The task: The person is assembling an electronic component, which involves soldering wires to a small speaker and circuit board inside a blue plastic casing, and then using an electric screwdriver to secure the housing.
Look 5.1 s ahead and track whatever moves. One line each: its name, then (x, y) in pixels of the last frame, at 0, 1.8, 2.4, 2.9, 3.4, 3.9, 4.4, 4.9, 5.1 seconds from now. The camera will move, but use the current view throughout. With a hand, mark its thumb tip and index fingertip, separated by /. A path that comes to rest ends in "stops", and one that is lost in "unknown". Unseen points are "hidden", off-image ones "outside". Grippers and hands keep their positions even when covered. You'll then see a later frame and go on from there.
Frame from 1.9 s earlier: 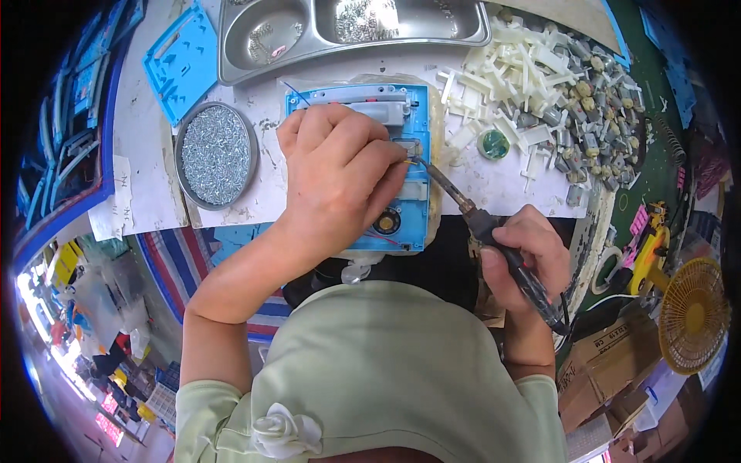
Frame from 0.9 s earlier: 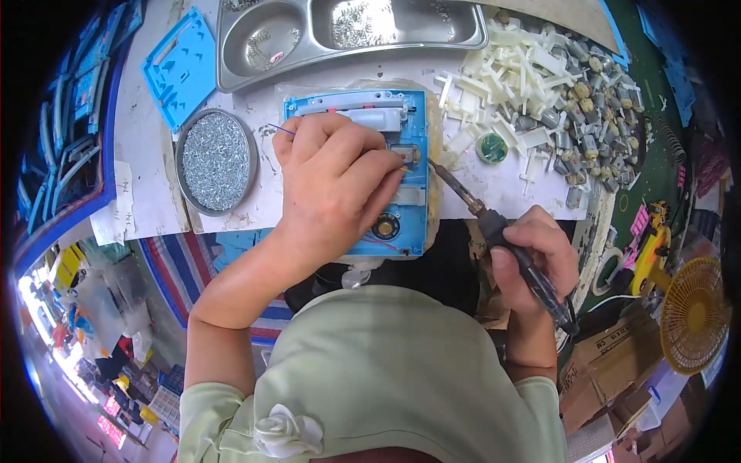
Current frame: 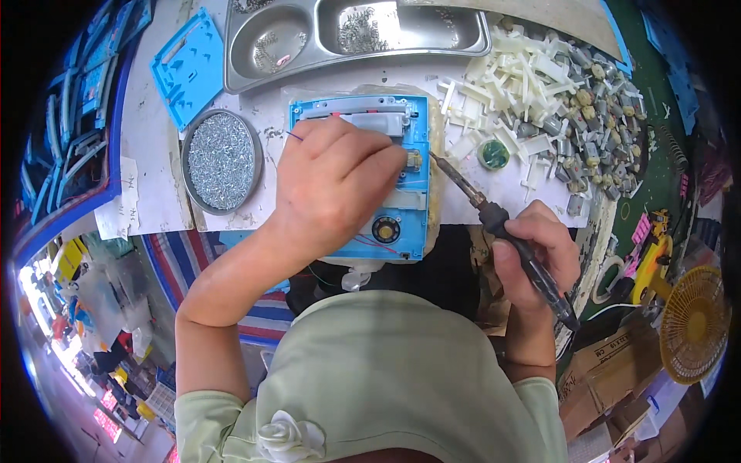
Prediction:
soldering iron: (502, 229) (499, 221) (496, 223) (496, 224) (503, 223) (504, 224) (507, 218) (432, 125) (396, 104)
left hand: (382, 164)/(400, 154) (382, 166)/(398, 157) (387, 171)/(395, 157) (386, 172)/(394, 158) (382, 165)/(397, 157) (382, 166)/(397, 159) (302, 166)/(308, 146) (356, 145)/(349, 139) (353, 146)/(352, 140)
right hand: (488, 241)/(513, 222) (488, 234)/(508, 214) (487, 234)/(507, 214) (485, 234)/(506, 215) (490, 233)/(512, 215) (491, 234)/(514, 216) (498, 229)/(520, 212) (411, 164)/(431, 104) (368, 134)/(374, 72)

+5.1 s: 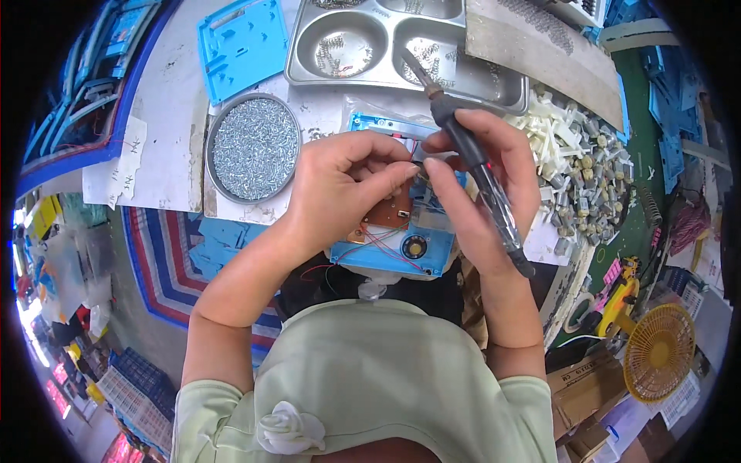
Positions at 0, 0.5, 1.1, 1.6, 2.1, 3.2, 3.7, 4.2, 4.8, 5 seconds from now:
soldering iron: (465, 145) (459, 160) (507, 232) (484, 237) (481, 238) (482, 232) (482, 228) (487, 234) (502, 244) (502, 244)
right hand: (433, 162)/(457, 113) (428, 176)/(457, 139) (485, 241)/(519, 227) (466, 243)/(492, 232) (463, 244)/(485, 234) (470, 236)/(490, 225) (466, 233)/(489, 218) (470, 245)/(497, 229) (489, 257)/(510, 240) (483, 253)/(510, 239)

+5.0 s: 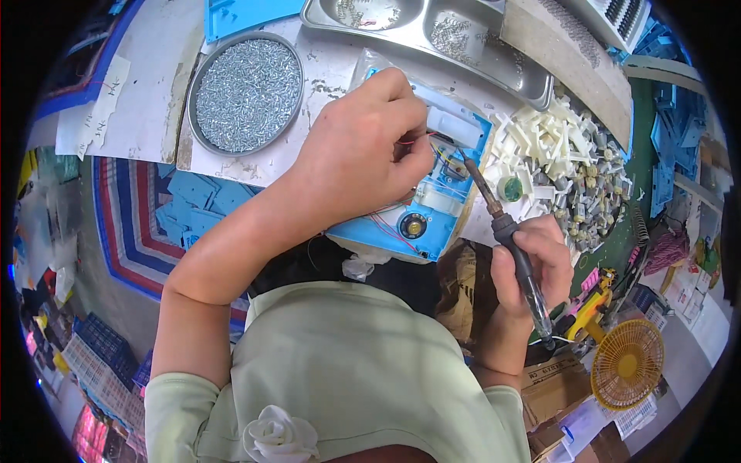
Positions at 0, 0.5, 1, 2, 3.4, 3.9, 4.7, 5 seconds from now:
soldering iron: (509, 237) (555, 237) (550, 257) (497, 280) (518, 270) (492, 276) (498, 275) (503, 277)
left hand: (416, 138)/(409, 136) (434, 198)/(440, 189) (436, 193)/(446, 187) (402, 202)/(411, 196) (410, 200)/(422, 193) (404, 206)/(413, 204) (399, 205)/(409, 201) (400, 204)/(407, 201)
right hand: (486, 244)/(521, 233) (542, 254)/(574, 233) (536, 269)/(565, 252) (480, 280)/(495, 264) (512, 276)/(527, 256) (478, 280)/(495, 261) (485, 279)/(503, 261) (491, 281)/(508, 265)

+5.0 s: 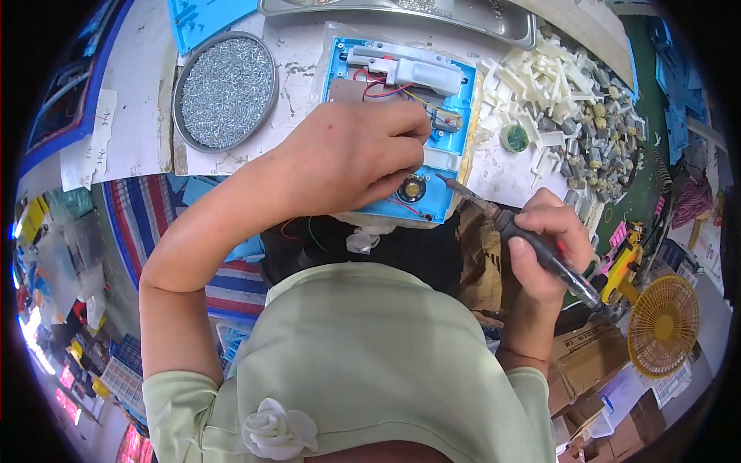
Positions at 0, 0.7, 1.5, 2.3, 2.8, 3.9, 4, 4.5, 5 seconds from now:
soldering iron: (518, 233) (632, 276) hidden hidden hidden hidden hidden hidden hidden
left hand: (395, 169)/(400, 163) (357, 175)/(388, 160) (353, 161)/(378, 149) (408, 133)/(417, 121) (413, 136)/(436, 120) (404, 139)/(427, 108) (397, 138)/(418, 104) (393, 166)/(410, 129) (408, 151)/(425, 117)
right hand: (505, 239)/(521, 218) (637, 278)/(637, 261) (613, 204)/(618, 184) (451, 119)/(475, 123) (465, 126)/(479, 128) (551, 98)/(565, 86) (660, 55)/(662, 55) unknown

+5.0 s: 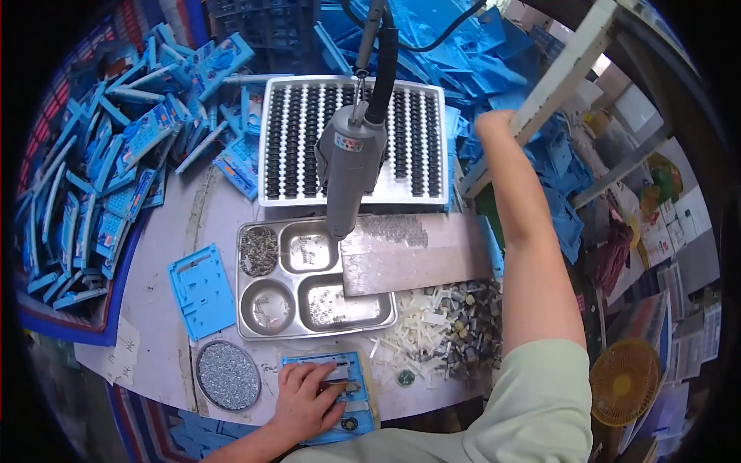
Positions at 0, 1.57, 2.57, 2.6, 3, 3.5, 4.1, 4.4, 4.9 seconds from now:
blue plastic back cover: hidden hidden (463, 333) (431, 347) (325, 359) (330, 389) (334, 382) (327, 398) (327, 398)
left hand: (341, 405)/(343, 387) (334, 405)/(336, 385) (330, 395)/(327, 374) (335, 394)/(329, 368) (305, 381)/(284, 341) (310, 408)/(286, 370) (261, 396)/(254, 380) (235, 378)/(231, 377) (221, 367)/(216, 368)
right hand: (479, 121)/(482, 115) (497, 163)/(497, 163) (541, 322)/(529, 292) (502, 346)/(487, 315) (373, 396)/(384, 350) (366, 418)/(361, 388) (368, 417)/(361, 388) (280, 387)/(272, 379) (235, 356)/(235, 350)

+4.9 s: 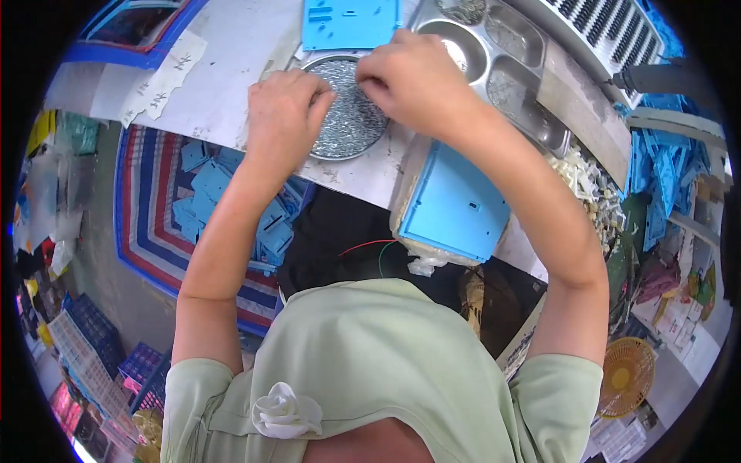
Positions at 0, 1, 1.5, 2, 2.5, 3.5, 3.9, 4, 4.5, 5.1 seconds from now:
gray electric screwdriver: (669, 79) hidden hidden hidden hidden hidden (602, 54) (612, 57) (636, 265) (630, 267)
left hand: (328, 97)/(320, 95) (441, 133)/(433, 128) (436, 137)/(437, 131) (430, 138)/(436, 131) (425, 155)/(430, 144) (370, 121)/(371, 110) (327, 104)/(324, 97) (331, 100)/(330, 91) (460, 227)/(466, 208) (430, 211)/(435, 203)
right hand: (368, 84)/(369, 80) (544, 157)/(548, 155) (522, 209)/(530, 206) (514, 217)/(527, 213) (502, 209)/(513, 206) (636, 156)/(644, 143) (638, 37)/outside unknown

